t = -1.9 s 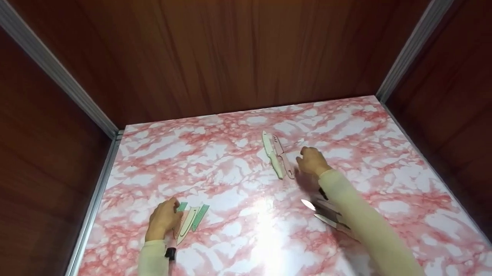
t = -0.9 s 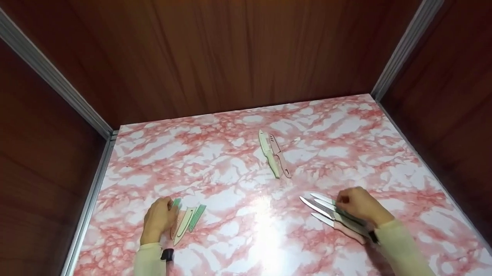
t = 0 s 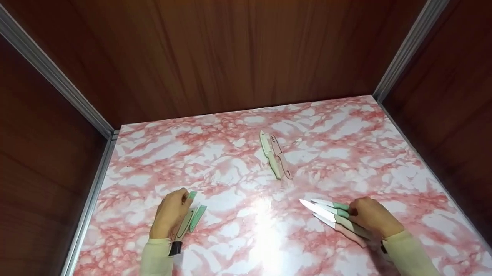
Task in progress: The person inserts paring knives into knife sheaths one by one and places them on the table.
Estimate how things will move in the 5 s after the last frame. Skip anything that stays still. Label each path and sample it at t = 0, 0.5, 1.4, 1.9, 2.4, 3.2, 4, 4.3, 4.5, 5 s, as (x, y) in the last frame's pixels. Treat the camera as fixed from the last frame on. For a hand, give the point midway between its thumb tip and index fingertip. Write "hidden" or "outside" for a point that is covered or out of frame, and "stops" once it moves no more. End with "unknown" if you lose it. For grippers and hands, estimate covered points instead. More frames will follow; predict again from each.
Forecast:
green-handled paring knife: (334, 205) (334, 204) (323, 181) (301, 182) (291, 186) (289, 189) (288, 189) stops
green knife sheath: (190, 198) (206, 195) (239, 185) (253, 186) (257, 190) (258, 192) stops
left hand: (195, 198) (211, 195) (243, 186) (258, 187) (262, 191) (265, 192) stops
right hand: (351, 214) (351, 215) (335, 183) (308, 182) (298, 186) (293, 188) (292, 189) stops

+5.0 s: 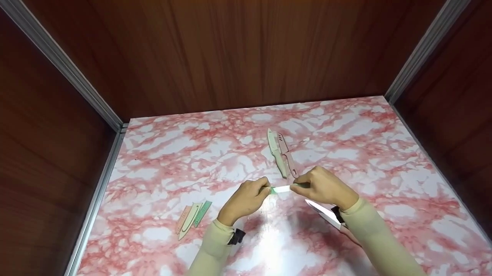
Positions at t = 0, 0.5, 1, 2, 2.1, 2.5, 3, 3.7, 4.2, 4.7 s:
green-handled paring knife: (291, 187) (289, 188) (287, 188) (284, 188) (284, 187) (286, 186) (299, 164) (308, 153) (305, 153) (297, 153)
green knife sheath: (267, 189) (268, 188) (270, 188) (273, 188) (273, 188) (273, 188) (284, 163) (298, 147) (297, 144) (292, 143)
left hand: (274, 189) (276, 188) (277, 188) (280, 188) (280, 188) (274, 187) (237, 186) (216, 195) (213, 204) (210, 208)
right hand: (296, 188) (295, 188) (295, 189) (293, 189) (291, 190) (290, 186) (306, 165) (316, 154) (312, 155) (303, 155)

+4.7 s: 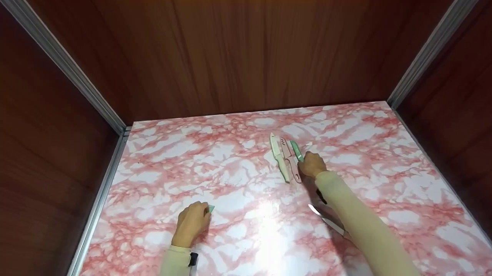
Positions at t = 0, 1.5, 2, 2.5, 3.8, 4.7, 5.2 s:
green-handled paring knife: (341, 210) (341, 210) (344, 211) (341, 201) (298, 182) (294, 186) (295, 188)
green knife sheath: (210, 209) (211, 214) (218, 201) (232, 185) (259, 185) (262, 190) (264, 191)
left hand: (212, 212) (213, 214) (223, 202) (239, 186) (265, 185) (270, 190) (274, 191)
right hand: (306, 159) (345, 198) (355, 212) (350, 203) (303, 181) (297, 186) (301, 188)

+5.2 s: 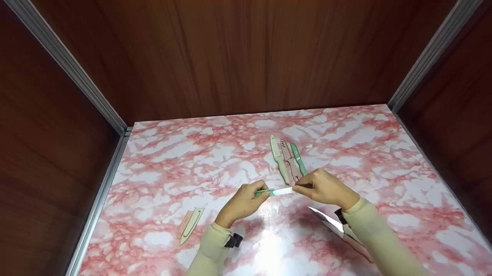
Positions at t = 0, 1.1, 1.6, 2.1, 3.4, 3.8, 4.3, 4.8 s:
green-handled paring knife: (294, 189) (290, 189) (288, 189) (286, 190) (283, 190) (283, 190) (287, 190) (298, 172)
green knife sheath: (264, 192) (265, 192) (266, 192) (267, 193) (271, 193) (270, 192) (271, 193) (282, 172)
left hand: (273, 193) (275, 192) (275, 192) (276, 192) (280, 192) (280, 192) (273, 195) (239, 193)
right hand: (301, 190) (298, 190) (293, 190) (293, 191) (291, 192) (290, 192) (289, 189) (304, 172)

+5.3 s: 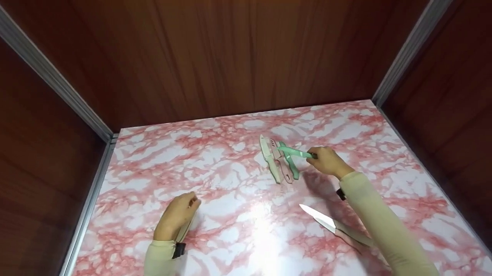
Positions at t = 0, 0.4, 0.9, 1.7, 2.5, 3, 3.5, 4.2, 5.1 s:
green knife sheath: (290, 151) (299, 147) (295, 148) (291, 148) stops
pink-handled paring knife: (337, 232) (337, 232) (337, 232) (337, 232) (337, 232) (337, 232) (336, 233) (337, 235) (323, 203)
pink knife sheath: (176, 228) (176, 228) (176, 228) (176, 228) (176, 228) (176, 228) (179, 221) (177, 212) (186, 204)
left hand: (204, 200) (198, 203) (192, 206) (185, 210) (186, 217) (184, 220) (183, 215) (189, 203) (201, 196)
right hand: (311, 156) (316, 155) (312, 157) (306, 157) (320, 175) (332, 208) (340, 231) (340, 236) (325, 206)

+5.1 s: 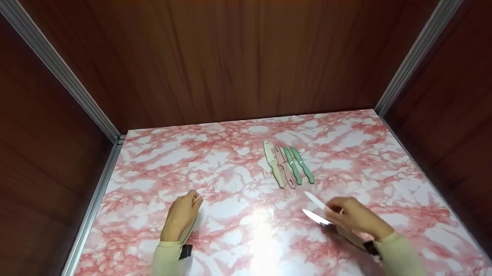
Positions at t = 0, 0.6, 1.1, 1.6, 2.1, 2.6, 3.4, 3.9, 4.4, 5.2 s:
pink-handled paring knife: (326, 209) (312, 182) (302, 177) (289, 178) (286, 179) (286, 183) (285, 186) stops
pink knife sheath: (197, 199) (228, 183) (250, 181) (256, 181) (256, 182) (257, 185) stops
left hand: (206, 197) (237, 182) (259, 182) (265, 182) (265, 184) (266, 186) stops
right hand: (328, 211) (315, 183) (305, 177) (293, 177) (289, 178) (290, 182) stops

